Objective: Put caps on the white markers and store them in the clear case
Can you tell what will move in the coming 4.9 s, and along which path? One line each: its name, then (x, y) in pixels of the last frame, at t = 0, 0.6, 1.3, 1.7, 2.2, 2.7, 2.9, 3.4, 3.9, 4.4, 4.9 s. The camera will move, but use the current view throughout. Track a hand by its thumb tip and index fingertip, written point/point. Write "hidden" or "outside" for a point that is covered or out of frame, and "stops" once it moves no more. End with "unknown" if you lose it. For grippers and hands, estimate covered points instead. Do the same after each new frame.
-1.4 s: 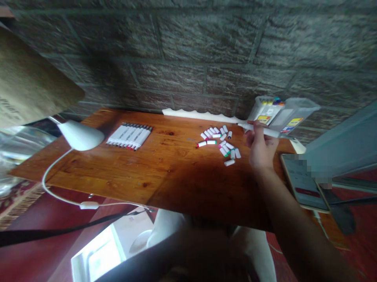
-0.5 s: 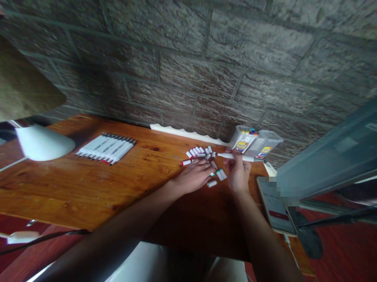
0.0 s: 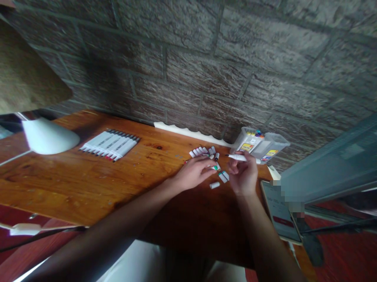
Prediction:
white marker: (243, 158) (240, 164) (234, 166) (243, 165) (246, 164) (242, 163) (235, 159) (223, 160) (220, 164) (214, 160) (188, 134)
white cap with green end: (214, 168) (207, 150) (210, 152) (207, 152) (211, 172) (209, 175) stops
white cap with red end: (188, 163) (188, 163) (188, 163) (188, 163) (188, 163) (190, 162) (194, 158) (203, 160) (203, 166) (201, 164) hidden
left hand: (217, 171)/(218, 169) (204, 147)/(204, 149) (208, 150)/(209, 150) (206, 148)/(207, 150) (215, 173)/(216, 175) (192, 165)/(191, 165) (196, 161)/(196, 161) (206, 165)/(206, 161) (212, 172)/(216, 166) (211, 168)/(212, 169) (191, 136)/(195, 137)
right hand: (246, 151)/(236, 154) (229, 157)/(224, 154) (222, 159)/(219, 154) (232, 156)/(230, 151) (236, 156)/(233, 151) (232, 155)/(229, 154) (227, 153)/(225, 155) (216, 158)/(214, 169) (211, 161)/(214, 172) (226, 153)/(224, 161) (215, 160)/(214, 155)

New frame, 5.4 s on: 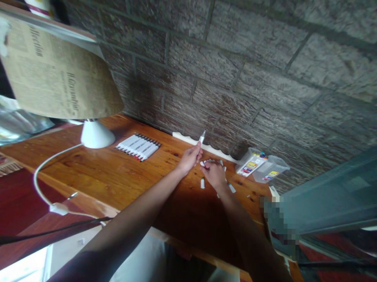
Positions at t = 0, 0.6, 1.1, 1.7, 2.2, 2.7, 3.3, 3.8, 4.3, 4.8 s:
white marker: (200, 143) (210, 160) (211, 162) (215, 169) (214, 170) (208, 175) (204, 177) (203, 179) (203, 176) (218, 167)
white cap with red end: hidden hidden hidden hidden (203, 167) (197, 171) (191, 172) (193, 173) (194, 170) (211, 158)
white cap with red end: (203, 164) (235, 163) (233, 164) (226, 173) (226, 172) (224, 180) (220, 184) (216, 186) (215, 183) (226, 177)
left hand: (201, 142)/(202, 154) (212, 163)/(213, 162) (213, 166)/(213, 162) (214, 174)/(215, 168) (208, 153)/(211, 157) (205, 152)/(217, 162) (197, 146)/(204, 154) (203, 151)/(208, 163) (195, 142)/(203, 155) (213, 157)/(208, 165)
right hand: (203, 167)/(204, 169) (237, 165)/(236, 164) (237, 167)/(235, 165) (230, 173)/(227, 176) (230, 172)/(226, 175) (217, 178)/(214, 184) (211, 180)/(208, 182) (207, 182)/(205, 185) (207, 179)/(206, 183) (229, 166)/(218, 170)

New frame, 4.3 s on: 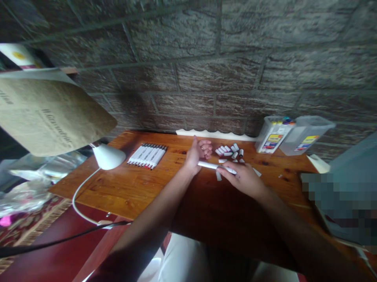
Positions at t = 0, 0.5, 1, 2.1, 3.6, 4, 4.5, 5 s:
white marker: (216, 167) (230, 153) (225, 148) (228, 143) (238, 146) outside (287, 108) hidden
white cap with red end: (202, 164) (218, 145) (211, 141) (211, 139) (221, 150) (310, 93) hidden hidden
white cap with red end: (232, 171) (242, 161) (241, 155) (248, 146) (260, 141) outside (303, 89) hidden
left hand: (196, 133)/(210, 144) (219, 142)/(218, 153) (212, 138)/(211, 149) (215, 138)/(211, 148) (217, 142)/(218, 158) (213, 142)/(220, 154) (212, 142)/(220, 155) (216, 148)/(222, 160)
right hand: (220, 170)/(222, 173) (243, 147)/(232, 155) (240, 148)/(238, 162) (244, 144)/(242, 143) (258, 140)/(256, 142) outside (292, 96)/(296, 90) (277, 188)/(278, 197)

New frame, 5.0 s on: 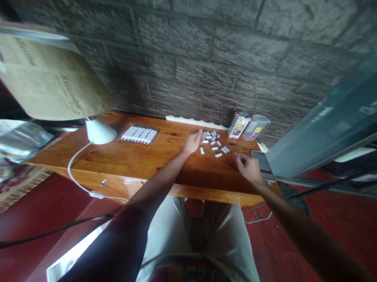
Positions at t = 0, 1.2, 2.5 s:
left hand: (201, 130)/(204, 140) (202, 141)/(198, 147) (203, 140)/(203, 148)
right hand: (236, 154)/(236, 161) (226, 165)/(225, 169) (228, 168)/(230, 176)

